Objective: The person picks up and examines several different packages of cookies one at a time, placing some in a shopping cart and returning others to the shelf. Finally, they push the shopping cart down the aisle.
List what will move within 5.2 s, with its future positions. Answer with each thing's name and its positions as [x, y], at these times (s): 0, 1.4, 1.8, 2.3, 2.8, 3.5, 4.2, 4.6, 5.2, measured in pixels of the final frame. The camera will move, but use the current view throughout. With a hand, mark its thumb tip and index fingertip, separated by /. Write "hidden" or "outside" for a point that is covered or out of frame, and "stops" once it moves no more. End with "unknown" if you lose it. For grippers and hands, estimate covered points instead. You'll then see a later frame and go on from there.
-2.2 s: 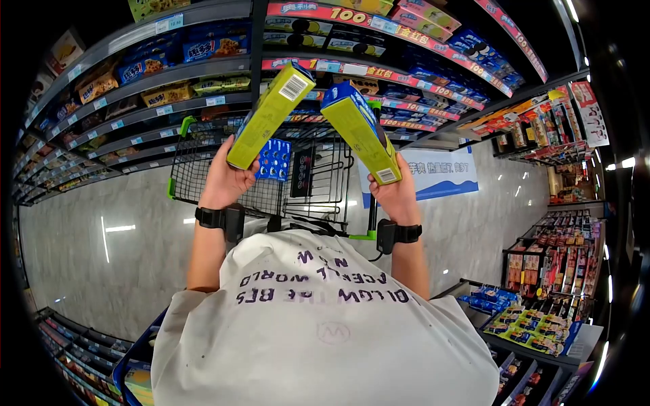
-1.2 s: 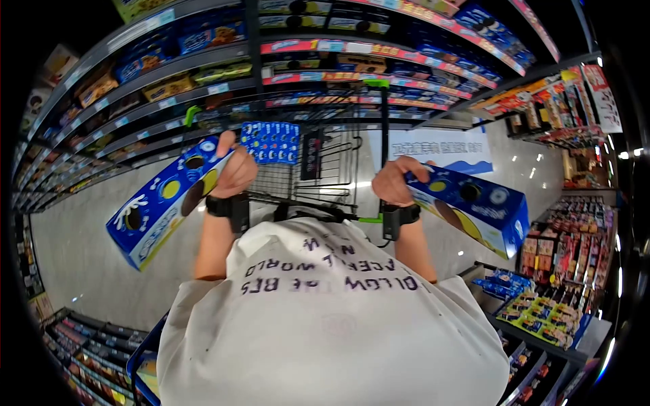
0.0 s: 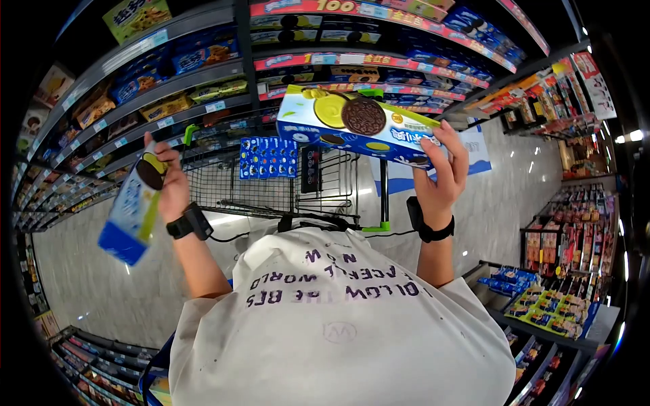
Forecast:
blue and green Oreo box: [135, 206] [238, 147] [222, 150] [280, 149] [298, 179] [302, 180] [300, 147] [309, 56] [292, 46]
blue and green Oreo box: [361, 124] [346, 137] [355, 127] [310, 121] [320, 161] [322, 158] [311, 120] [311, 37] [292, 34]
left hand: [144, 165]/[148, 133] [186, 148]/[175, 125] [212, 159]/[195, 122] [222, 124]/[229, 119] [282, 129]/[284, 132] [286, 134]/[287, 130] [273, 108]/[273, 106] [279, 47]/[265, 34] [274, 41]/[255, 46]
right hand: [424, 153]/[423, 138] [389, 143]/[384, 134] [400, 143]/[406, 125] [360, 129]/[359, 115] [336, 198]/[325, 174] [335, 197]/[319, 172] [338, 152]/[339, 122] [345, 52]/[347, 27] [324, 42]/[327, 21]

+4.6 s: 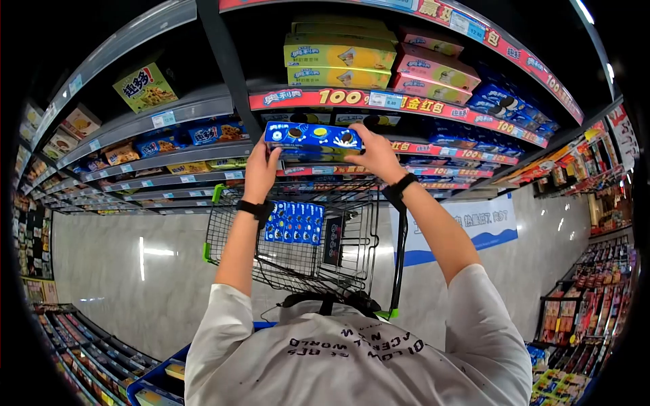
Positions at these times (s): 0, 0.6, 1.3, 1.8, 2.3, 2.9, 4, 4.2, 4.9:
blue and green Oreo box: [313, 154] [303, 132] [297, 131] stops
blue and green Oreo box: [313, 136] [303, 119] [296, 119] stops
wire shopping cart with green corners: [303, 239] [303, 239] [303, 239] [307, 242] [317, 237] [371, 242] [403, 246] stops
left hand: [279, 147]/[267, 129] [281, 131]/[266, 130] [261, 192]/[261, 186] [228, 258]/[227, 257] [262, 278]/[262, 270] [323, 297]/[320, 280] [323, 272]/[322, 269] [338, 258]/[335, 258] [370, 233]/[362, 230]
right hand: [349, 154]/[352, 125] [335, 131]/[339, 105] [324, 127]/[332, 125] [388, 282]/[390, 262] [401, 297]/[405, 273] [450, 287]/[461, 267] [449, 257]/[449, 250] [421, 248]/[421, 243] [377, 233]/[384, 230]

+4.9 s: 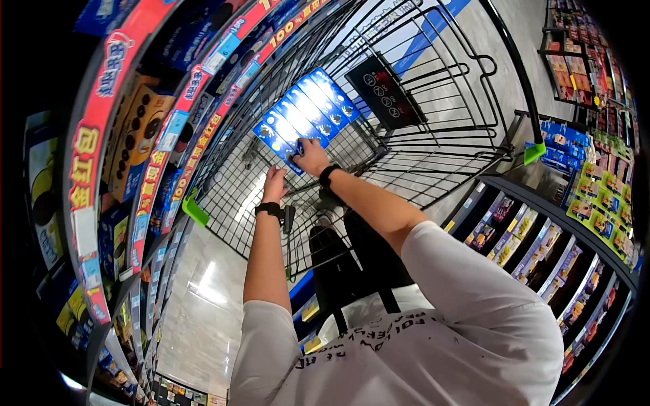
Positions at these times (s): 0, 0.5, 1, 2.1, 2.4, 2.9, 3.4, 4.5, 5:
blue and green Oreo box: [277, 146] [273, 157] [294, 191] outside outside outside outside [510, 383] [499, 380]
blue and green Oreo box: [287, 136] [285, 146] [308, 185] outside outside [485, 402] [557, 371] [596, 279] [626, 206]
left hand: [284, 165]/[276, 162] [273, 163]/[288, 167] [284, 208]/[285, 198] outside outside outside outside/[462, 402] [547, 388]/[536, 367] [540, 379]/[523, 372]
right hand: [293, 157]/[301, 137] [291, 181]/[305, 151] [311, 203]/[313, 172] outside outside outside/[486, 385] [548, 372]/[559, 354] [614, 266]/[612, 232] [630, 235]/[625, 196]

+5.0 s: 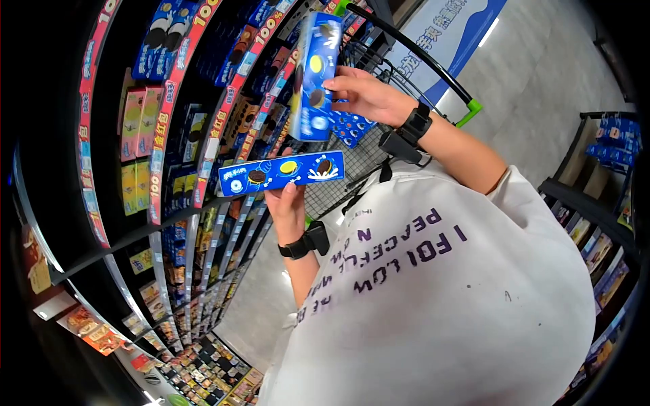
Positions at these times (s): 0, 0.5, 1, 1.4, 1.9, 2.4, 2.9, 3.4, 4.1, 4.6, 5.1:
blue and green Oreo box: [282, 173] [259, 183] [236, 183] [231, 184] [247, 202] [242, 185] [223, 203] [248, 196] [232, 191] [268, 185] [273, 183]
blue and green Oreo box: [316, 77] [330, 71] [325, 89] [319, 98] [343, 90] [320, 91] [317, 101] [341, 84] [346, 91] [363, 110] [359, 111]
left hand: [294, 179]/[273, 151] [258, 199]/[252, 167] [229, 193]/[233, 178] [227, 199]/[230, 183] [221, 204]/[240, 181] [231, 198]/[229, 178] [217, 225]/[207, 192] [216, 204]/[229, 178] [221, 217]/[213, 188] [252, 174]/[279, 159] [255, 165]/[290, 147]
right hand: [327, 81]/[315, 74] [343, 64]/[321, 60] [343, 77]/[332, 79] [338, 90]/[327, 85] [347, 57]/[321, 76] [342, 71]/[322, 80] [336, 106]/[322, 97] [355, 62]/[330, 78] [368, 62]/[322, 72] [344, 84]/[331, 117] [354, 85]/[333, 122]

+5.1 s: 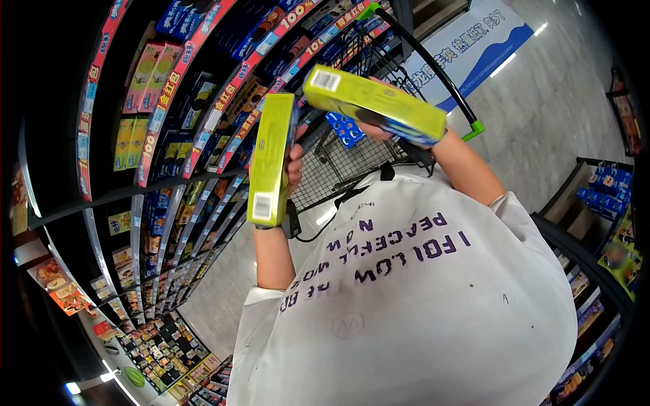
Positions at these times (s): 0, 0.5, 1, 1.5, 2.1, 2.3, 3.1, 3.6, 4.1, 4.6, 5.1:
blue and green Oreo box: [274, 159] [275, 145] [243, 157] [245, 144] [317, 117] [309, 151] [233, 188] [203, 224] [234, 240] [286, 247] [329, 248]
blue and green Oreo box: [374, 106] [350, 85] [346, 86] [335, 103] [343, 74] [313, 110] [261, 156] [220, 185] [248, 178] [273, 252] [315, 254]
left hand: [260, 138]/[297, 128] [257, 143]/[261, 130] [221, 169]/[225, 145] [233, 153]/[225, 137] [283, 163]/[289, 122] [316, 147]/[307, 131] [237, 176]/[233, 167] [196, 215]/[195, 203] [216, 248]/[222, 225] [269, 250]/[285, 231] [289, 247]/[320, 221]
right hand: [374, 80]/[347, 110] [356, 78]/[348, 81] [351, 77]/[344, 74] [343, 84]/[327, 90] [345, 53]/[326, 64] [309, 90]/[302, 95] [259, 161]/[240, 133] [250, 179]/[241, 158] [268, 165]/[261, 155] [313, 303]/[271, 281] [270, 244]/[226, 188]

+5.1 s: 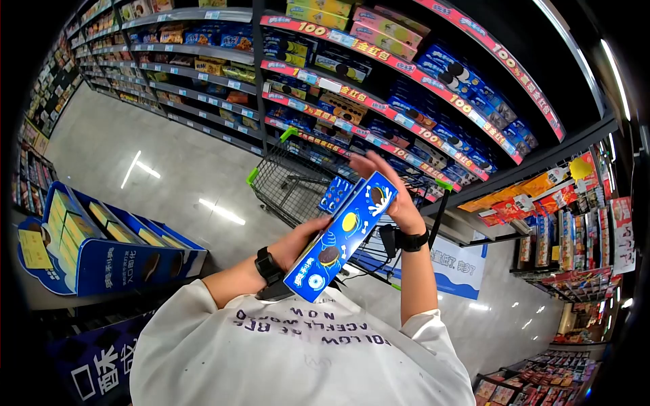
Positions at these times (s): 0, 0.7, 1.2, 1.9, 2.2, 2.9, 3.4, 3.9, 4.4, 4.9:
blue and green Oreo box: [331, 242] [370, 199] [327, 154] [333, 82] [340, 73] stops
blue and green Oreo box: [341, 235] [380, 171] [336, 131] [341, 65] stops
wire shopping cart with green corners: [343, 203] [343, 203] [343, 203] [343, 203] [343, 203] [343, 203] [343, 203] [343, 214] [347, 206] [364, 223]
left hand: [326, 210]/[351, 224] [345, 167]/[342, 160] [303, 128]/[302, 120] [314, 60]/[316, 50] [321, 55]/[315, 53] [318, 60]/[313, 61] [273, 116]/[275, 113] [263, 184]/[254, 169] [293, 223]/[289, 212] [324, 258]/[320, 245]
right hand: [398, 209]/[371, 147] [412, 177]/[402, 178] [363, 141]/[365, 140] [358, 85]/[365, 78] [364, 74]/[370, 73] [357, 76]/[366, 84] [391, 163]/[396, 159] [398, 285]/[414, 291] [411, 281]/[412, 291] [431, 301]/[431, 306]

